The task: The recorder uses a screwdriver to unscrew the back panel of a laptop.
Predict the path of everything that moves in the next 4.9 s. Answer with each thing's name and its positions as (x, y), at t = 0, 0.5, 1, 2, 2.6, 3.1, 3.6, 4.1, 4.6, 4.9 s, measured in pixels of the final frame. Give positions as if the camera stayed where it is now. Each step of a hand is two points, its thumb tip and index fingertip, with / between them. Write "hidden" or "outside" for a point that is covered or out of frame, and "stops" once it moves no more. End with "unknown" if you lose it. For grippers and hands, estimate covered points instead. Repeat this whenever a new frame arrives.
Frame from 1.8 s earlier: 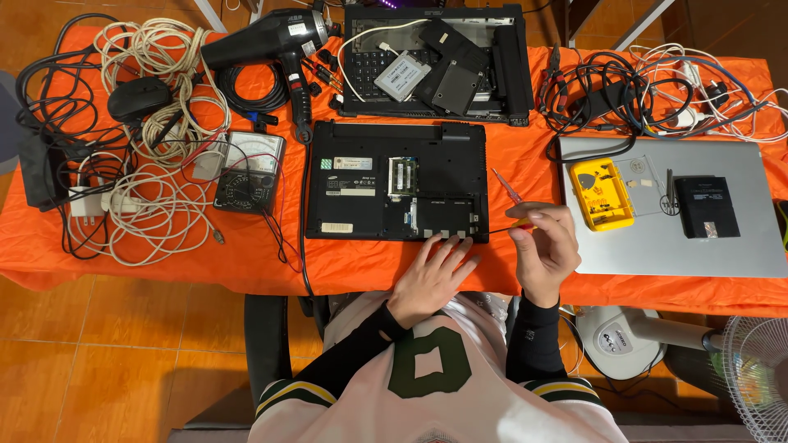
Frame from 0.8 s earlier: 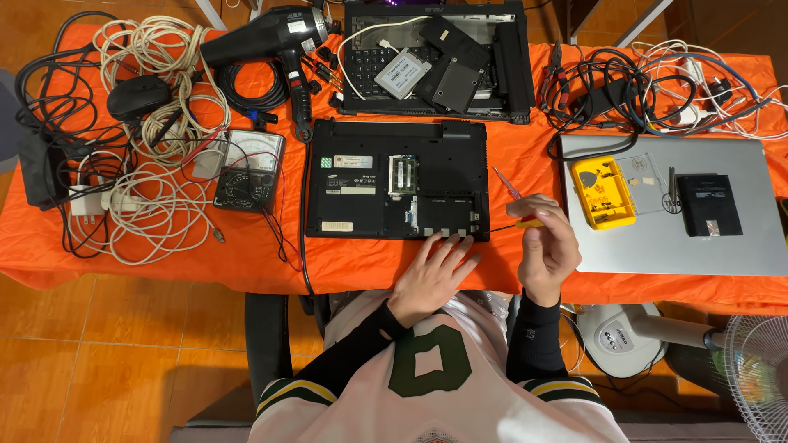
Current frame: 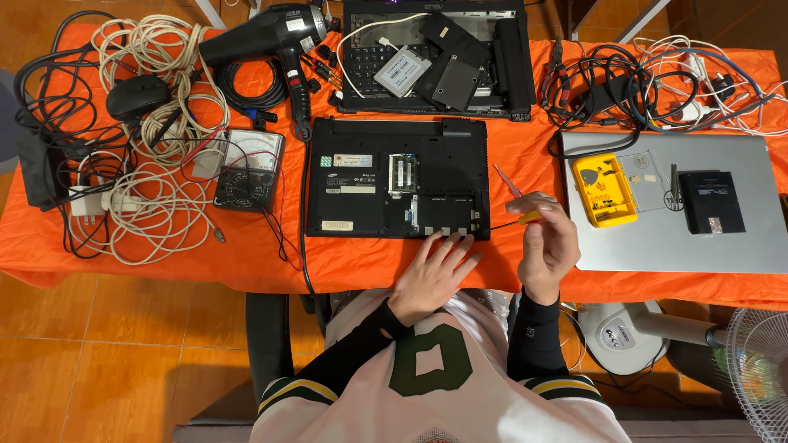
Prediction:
right hand: (530, 221)/(540, 205) (523, 216)/(541, 204) (514, 219)/(537, 210) (535, 217)/(542, 200) (528, 220)/(539, 202) (532, 219)/(544, 204) (520, 216)/(534, 201) (514, 215)/(533, 199) (505, 214)/(524, 197) (517, 214)/(524, 199)

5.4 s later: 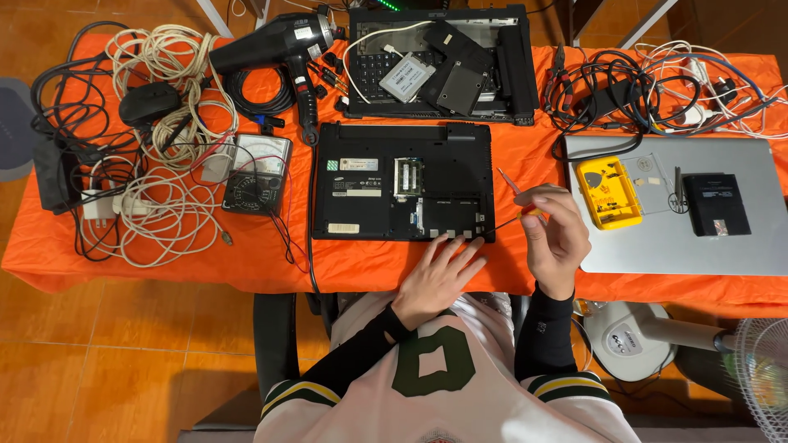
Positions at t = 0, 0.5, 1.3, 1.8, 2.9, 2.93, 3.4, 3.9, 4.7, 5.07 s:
yellow and red handled screwdriver: (522, 215) (519, 208) (521, 210) (520, 223) (521, 229) stops
right hand: (520, 214)/(533, 198) (517, 204)/(534, 191) (520, 211)/(537, 186) (519, 223)/(541, 203) (525, 225)/(541, 207) (525, 225)/(540, 207) (523, 225)/(539, 212) (513, 228)/(532, 212) (521, 229)/(537, 214) (515, 233)/(535, 218)

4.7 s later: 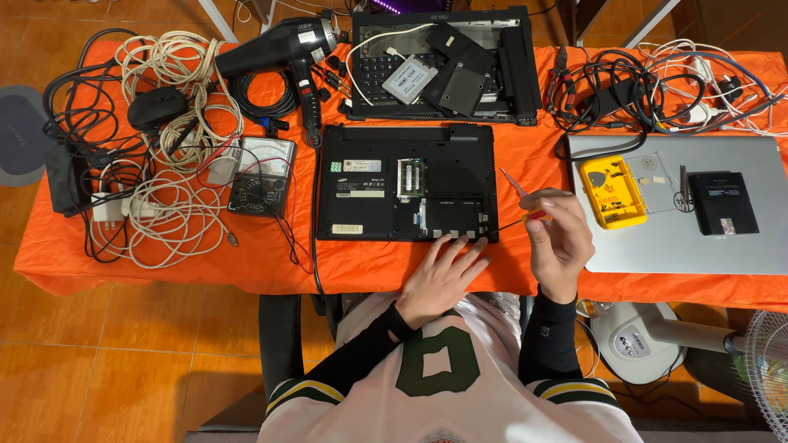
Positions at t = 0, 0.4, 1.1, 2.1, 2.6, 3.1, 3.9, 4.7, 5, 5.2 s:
right hand: (523, 218)/(538, 201) (517, 221)/(536, 204) (516, 220)/(536, 204) (532, 220)/(549, 195) stops

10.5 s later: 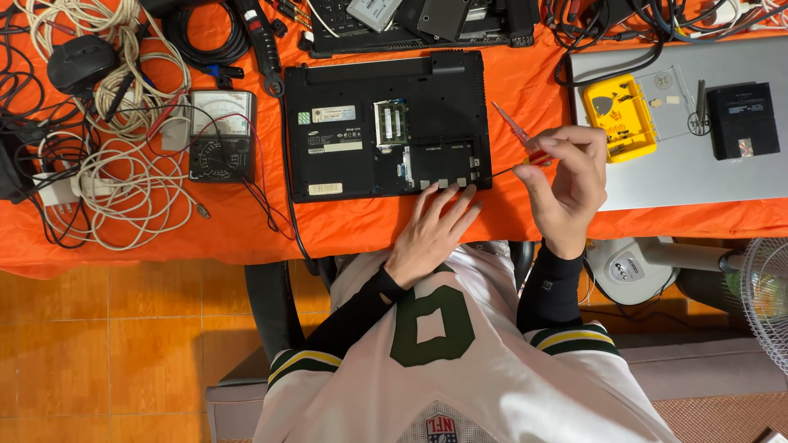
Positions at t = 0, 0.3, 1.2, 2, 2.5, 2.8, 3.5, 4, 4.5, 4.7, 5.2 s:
left hand: (459, 232)/(473, 203) (456, 228)/(471, 203) (457, 228)/(471, 192) (459, 223)/(473, 184) (459, 218)/(471, 179) stops
right hand: (518, 163)/(544, 139) (538, 153)/(560, 124) (522, 171)/(539, 151) (536, 176)/(539, 157) (535, 171)/(547, 154) (524, 172)/(542, 158) (535, 167)/(553, 143) (536, 167)/(553, 146) (534, 163)/(553, 145) (534, 166)/(557, 140) (535, 163)/(557, 137)

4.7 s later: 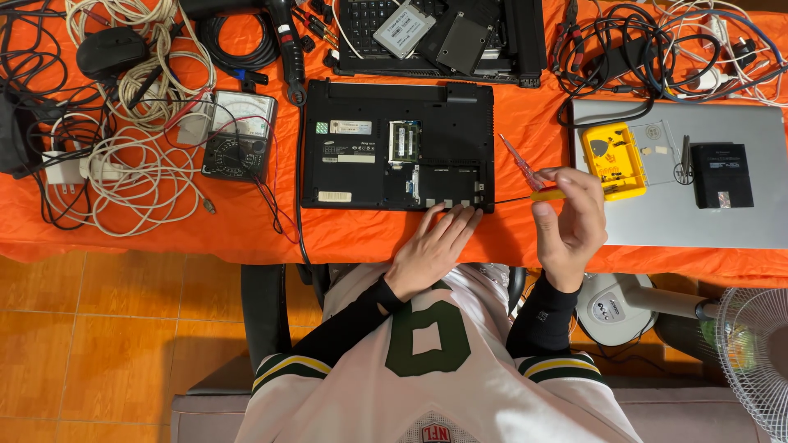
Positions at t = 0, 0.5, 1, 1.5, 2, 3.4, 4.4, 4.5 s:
right hand: (538, 199)/(560, 176) (538, 197)/(559, 174) (535, 197)/(562, 175) (531, 201)/(566, 177) (533, 200)/(559, 183) (539, 201)/(558, 182) (530, 203)/(552, 190) (534, 204)/(557, 185)

